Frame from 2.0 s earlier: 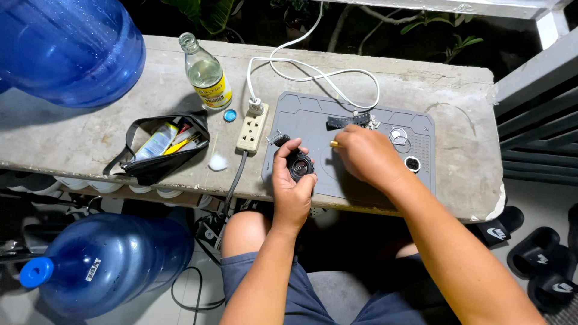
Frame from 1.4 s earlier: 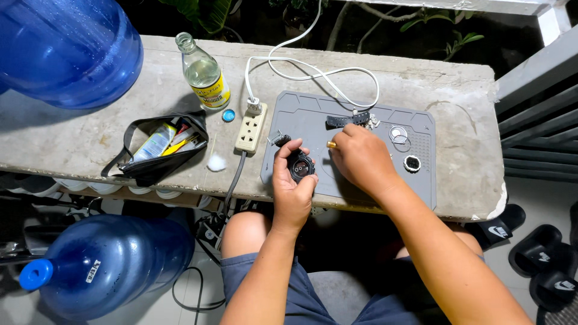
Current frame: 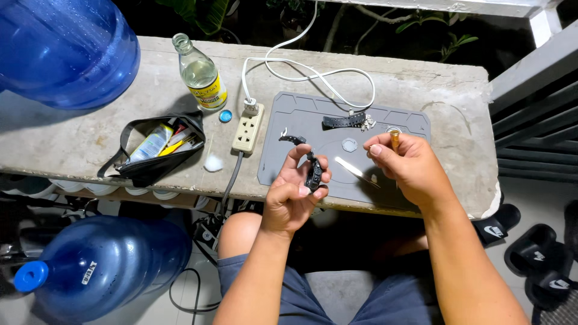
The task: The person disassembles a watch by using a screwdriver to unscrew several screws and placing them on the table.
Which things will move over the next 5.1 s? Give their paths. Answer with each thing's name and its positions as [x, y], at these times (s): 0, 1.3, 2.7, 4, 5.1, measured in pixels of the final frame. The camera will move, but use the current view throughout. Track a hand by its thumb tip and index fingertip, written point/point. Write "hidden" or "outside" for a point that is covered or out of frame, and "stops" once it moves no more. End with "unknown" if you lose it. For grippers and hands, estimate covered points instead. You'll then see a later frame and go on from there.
black wristwatch: [313, 172] [313, 172] [318, 177] [319, 183] [321, 184]
gold precision screwdriver: [395, 144] [392, 163] [384, 155] [349, 168] [349, 172]
left hand: [305, 194]/[307, 147] [308, 194]/[306, 149] [328, 191]/[321, 145] [332, 197]/[314, 147] [333, 201]/[316, 151]
right hand: [370, 145]/[367, 143] [385, 142]/[377, 139] [359, 153]/[361, 152] [335, 171]/[333, 173] [333, 177]/[331, 176]

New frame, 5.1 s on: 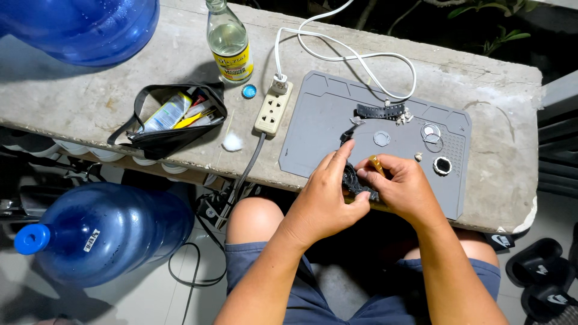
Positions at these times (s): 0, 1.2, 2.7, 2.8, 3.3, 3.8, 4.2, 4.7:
black wristwatch: [351, 178] [358, 173] [374, 167] [374, 167] [373, 164] [373, 166] [383, 174] [381, 177]
gold precision screwdriver: [378, 168] [390, 167] [478, 140] [480, 140] [483, 143] [491, 148] [413, 170] [417, 173]
left hand: [363, 198]/[351, 141] [374, 193]/[366, 141] [373, 185]/[369, 140] [372, 185]/[367, 140] [370, 184]/[365, 139] [370, 187]/[366, 139] [371, 196]/[373, 145] [370, 197]/[377, 157]
right hand: [360, 171]/[358, 170] [375, 167]/[371, 167] [467, 137]/[464, 132] [468, 138]/[464, 133] [475, 140]/[471, 136] [491, 160]/[494, 142] [421, 175]/[417, 173] [398, 186]/[401, 171]

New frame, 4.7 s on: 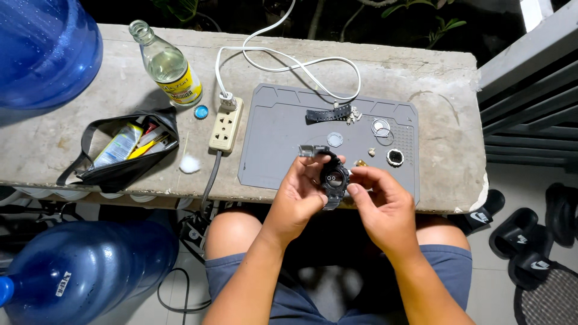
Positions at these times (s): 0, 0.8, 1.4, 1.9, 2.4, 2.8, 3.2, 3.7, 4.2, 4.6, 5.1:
black wristwatch: [334, 179] [339, 185] [339, 178] [331, 188] stops
left hand: [327, 200]/[326, 160] [350, 214]/[335, 160] [334, 196]/[333, 160] [329, 182]/[330, 161] [319, 172]/[327, 165] [316, 173]/[326, 168] [315, 173]/[329, 169] [318, 174]/[328, 169] [316, 175]/[330, 173] stops
right hand: [351, 185]/[352, 170] [337, 187]/[333, 181] [347, 186]/[343, 178] [345, 186]/[346, 175] [343, 190]/[344, 183] [343, 192]/[345, 186] [346, 194]/[347, 187] [347, 192]/[349, 190] [344, 194]/[348, 192] stops

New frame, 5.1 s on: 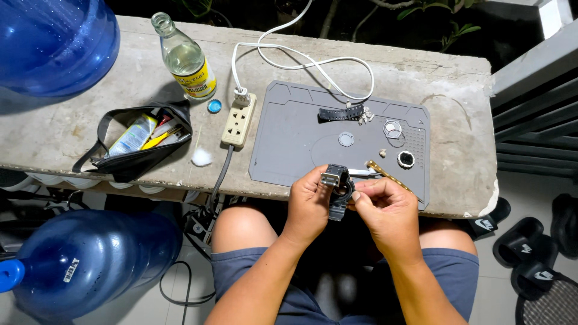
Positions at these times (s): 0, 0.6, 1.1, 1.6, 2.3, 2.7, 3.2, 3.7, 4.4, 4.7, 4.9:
black wristwatch: [340, 190] [341, 190] [335, 184] [334, 183] [330, 185] [336, 180] [318, 186] [316, 182] [319, 177] stops
gold precision screwdriver: [391, 179] [391, 179] [391, 179] [391, 179] [391, 179] [391, 179] [391, 179] [391, 179] [391, 179] [391, 179] [382, 169]
left hand: [332, 170]/[344, 173] [332, 171]/[344, 178] [330, 159]/[336, 167] [324, 169]/[331, 161] [314, 173]/[323, 162] [327, 180]/[327, 163] [304, 172]/[322, 171] [302, 166]/[316, 169] [302, 162]/[314, 163] [304, 157]/[312, 163] [309, 159]/[313, 159]
right hand: [357, 193]/[359, 193] [356, 193]/[359, 195] [348, 193]/[353, 190] [350, 197]/[351, 190] [358, 200]/[348, 186] [341, 200]/[350, 184] [317, 217]/[335, 206] [317, 210]/[333, 199] [328, 204]/[337, 190] [367, 183]/[366, 181] [390, 174]/[389, 171]

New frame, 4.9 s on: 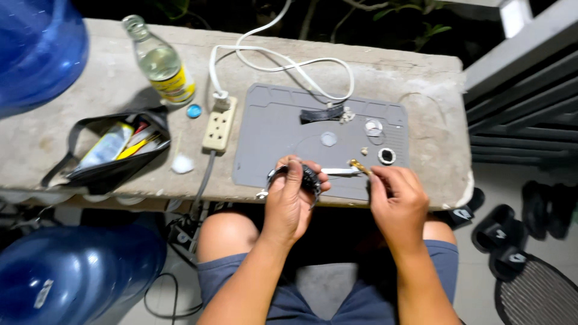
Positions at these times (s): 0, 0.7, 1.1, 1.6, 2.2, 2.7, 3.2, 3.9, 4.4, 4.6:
black wristwatch: [305, 179] [318, 182] [313, 184] [313, 187] [307, 184] stops
gold precision screwdriver: [364, 170] [411, 170] [378, 171] [369, 177] [362, 180] [359, 185] [364, 184] [365, 182] stops
left hand: [293, 161]/[297, 161] [314, 171]/[315, 165] [315, 168]/[314, 165] [318, 168]/[311, 164] [310, 166]/[306, 163] stops
right hand: [373, 172]/[371, 170] [408, 170]/[401, 163] [364, 177]/[415, 141] [350, 185]/[391, 156] [340, 188]/[371, 163] [342, 187]/[371, 171] [345, 184]/[373, 163] [349, 186]/[376, 160] [355, 179]/[381, 151] [355, 178]/[383, 151]

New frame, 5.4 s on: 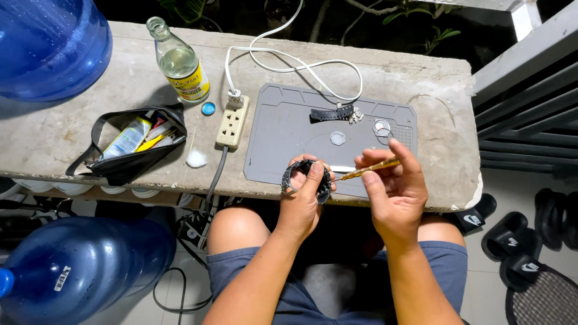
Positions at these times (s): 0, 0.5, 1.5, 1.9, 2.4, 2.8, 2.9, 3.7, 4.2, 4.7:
black wristwatch: [316, 179] [317, 178] [317, 182] [312, 179] [317, 182] [317, 181] [318, 182] [321, 185] [335, 197] [339, 196]
gold precision screwdriver: [369, 169] [374, 163] [354, 182] [354, 182] [370, 177] [444, 155] [439, 146] [438, 131] [398, 174] [393, 174]
left hand: [318, 161]/[313, 160] [320, 162]/[314, 159] [332, 168]/[322, 162] [323, 163]/[318, 160] [322, 162]/[321, 161] [325, 165]/[324, 163] [327, 165]/[326, 163] [328, 166]/[328, 164] [336, 185]/[346, 182] [344, 186]/[352, 183]
right hand: [363, 172]/[393, 141] [370, 166]/[399, 134] [343, 185]/[340, 188] [341, 186]/[338, 187] [358, 184]/[356, 188] [431, 150]/[431, 160] [425, 145]/[430, 149] [434, 138]/[436, 124] [396, 176]/[420, 153] [387, 175]/[424, 152]

